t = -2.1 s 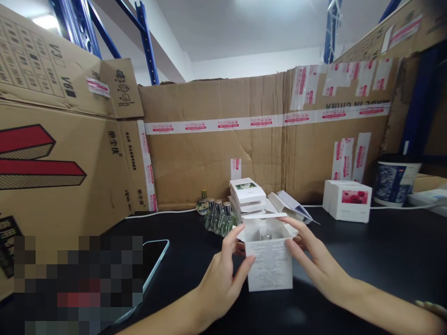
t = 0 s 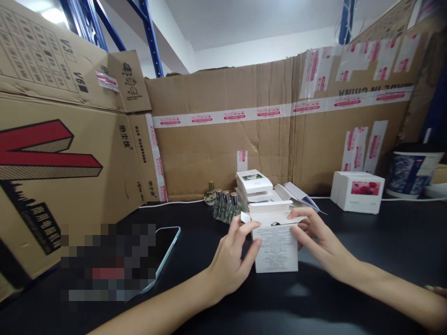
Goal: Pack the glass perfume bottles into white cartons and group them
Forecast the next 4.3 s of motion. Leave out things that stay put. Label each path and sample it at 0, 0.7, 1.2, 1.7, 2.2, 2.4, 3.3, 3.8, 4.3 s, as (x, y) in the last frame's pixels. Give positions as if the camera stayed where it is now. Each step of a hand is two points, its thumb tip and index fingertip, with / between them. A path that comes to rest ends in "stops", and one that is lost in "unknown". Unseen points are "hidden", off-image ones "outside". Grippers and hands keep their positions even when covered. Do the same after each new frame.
right hand: (291, 228)/(289, 222) (294, 230)/(289, 212) (293, 230)/(288, 216) (284, 235)/(287, 206) (281, 242)/(273, 215) (280, 244)/(272, 214) (293, 231)/(282, 221) (290, 228)/(282, 220) (291, 231)/(279, 225)

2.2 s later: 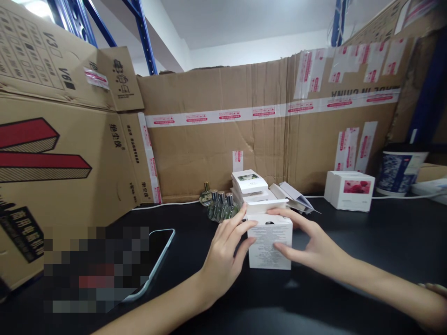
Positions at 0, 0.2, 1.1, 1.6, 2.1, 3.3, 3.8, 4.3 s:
white carton with perfume bottle: (270, 241) (269, 241) (270, 242) (270, 243) (269, 243) (265, 240) (277, 252) hidden
left hand: (250, 238)/(255, 225) (250, 240)/(254, 225) (247, 239)/(259, 227) (247, 237)/(257, 228) (254, 240)/(254, 229) (252, 240)/(261, 226) (261, 268)/(269, 271) (260, 264)/(269, 269)
right hand: (276, 242)/(268, 215) (276, 243)/(268, 214) (288, 230)/(277, 221) (285, 228)/(277, 220) (286, 230)/(274, 225) (273, 268)/(273, 208) (278, 281)/(273, 221) unknown

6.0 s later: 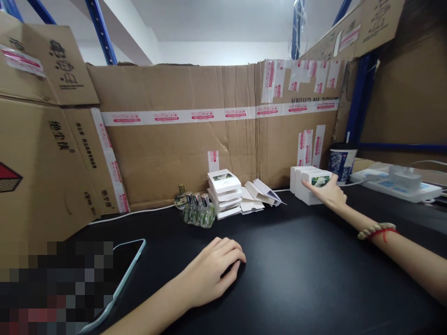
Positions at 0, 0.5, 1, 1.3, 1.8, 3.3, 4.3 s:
white carton with flower print: (223, 179) (223, 179) (223, 179) (223, 179) (223, 179) (223, 179) (232, 261)
left hand: (236, 263)/(244, 267) (236, 263)/(244, 267) (236, 262)/(244, 266) (236, 263)/(244, 266) (237, 263)/(244, 267) (237, 250)/(242, 253) (226, 230)/(212, 211)

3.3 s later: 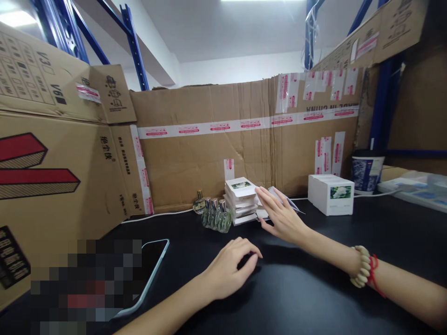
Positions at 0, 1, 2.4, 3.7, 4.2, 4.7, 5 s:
white carton with flower print: (241, 187) (251, 266) (258, 275) (255, 268) (258, 272) (262, 285) (262, 286)
left hand: (256, 255)/(260, 259) (245, 234)/(230, 215) (246, 234)/(240, 230) (243, 230)/(242, 219) (242, 233)/(244, 222) (245, 238)/(248, 232) (245, 239)/(247, 233)
right hand: (262, 216)/(257, 196) (266, 220)/(263, 215) (260, 220)/(250, 223) (261, 216)/(250, 221) (261, 219)/(250, 224) (259, 228)/(250, 227) (260, 231)/(250, 229)

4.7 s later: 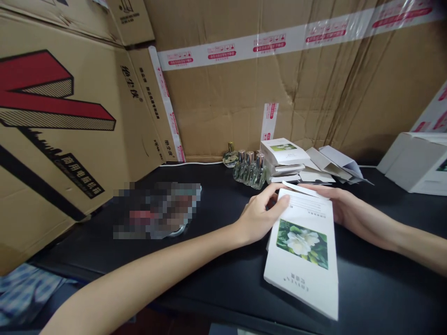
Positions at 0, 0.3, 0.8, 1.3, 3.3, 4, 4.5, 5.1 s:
white carton with flower print: (302, 247) (302, 248) (300, 246) (303, 249) (342, 204) (282, 180) (289, 175) (289, 175)
left hand: (289, 198)/(290, 191) (289, 199)/(289, 193) (290, 198)/(286, 192) (291, 198)/(286, 194) (306, 223)/(299, 195) (275, 193)/(257, 167) (290, 212)/(299, 206) (293, 233)/(300, 234)

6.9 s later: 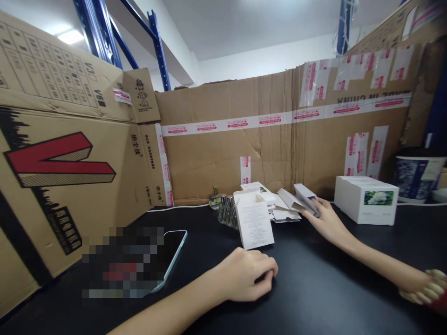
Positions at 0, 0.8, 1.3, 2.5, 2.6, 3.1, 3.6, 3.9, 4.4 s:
white folded cardboard insert: (307, 199) (294, 241) (292, 256) (280, 259) (279, 260) (278, 257) (280, 255) (280, 249) (293, 235)
left hand: (267, 275)/(273, 278) (269, 251)/(251, 211) (269, 251)/(268, 241) (267, 263)/(271, 246) (261, 254)/(267, 245) (256, 239)/(261, 247) (257, 243)/(263, 247) (279, 286)/(277, 263) (252, 240)/(256, 232)
right hand: (304, 209)/(306, 200) (308, 249)/(294, 242) (296, 265)/(286, 247) (284, 275)/(265, 226) (283, 276)/(264, 227) (282, 269)/(266, 225) (284, 271)/(267, 225) (287, 278)/(273, 217) (282, 242)/(288, 205)

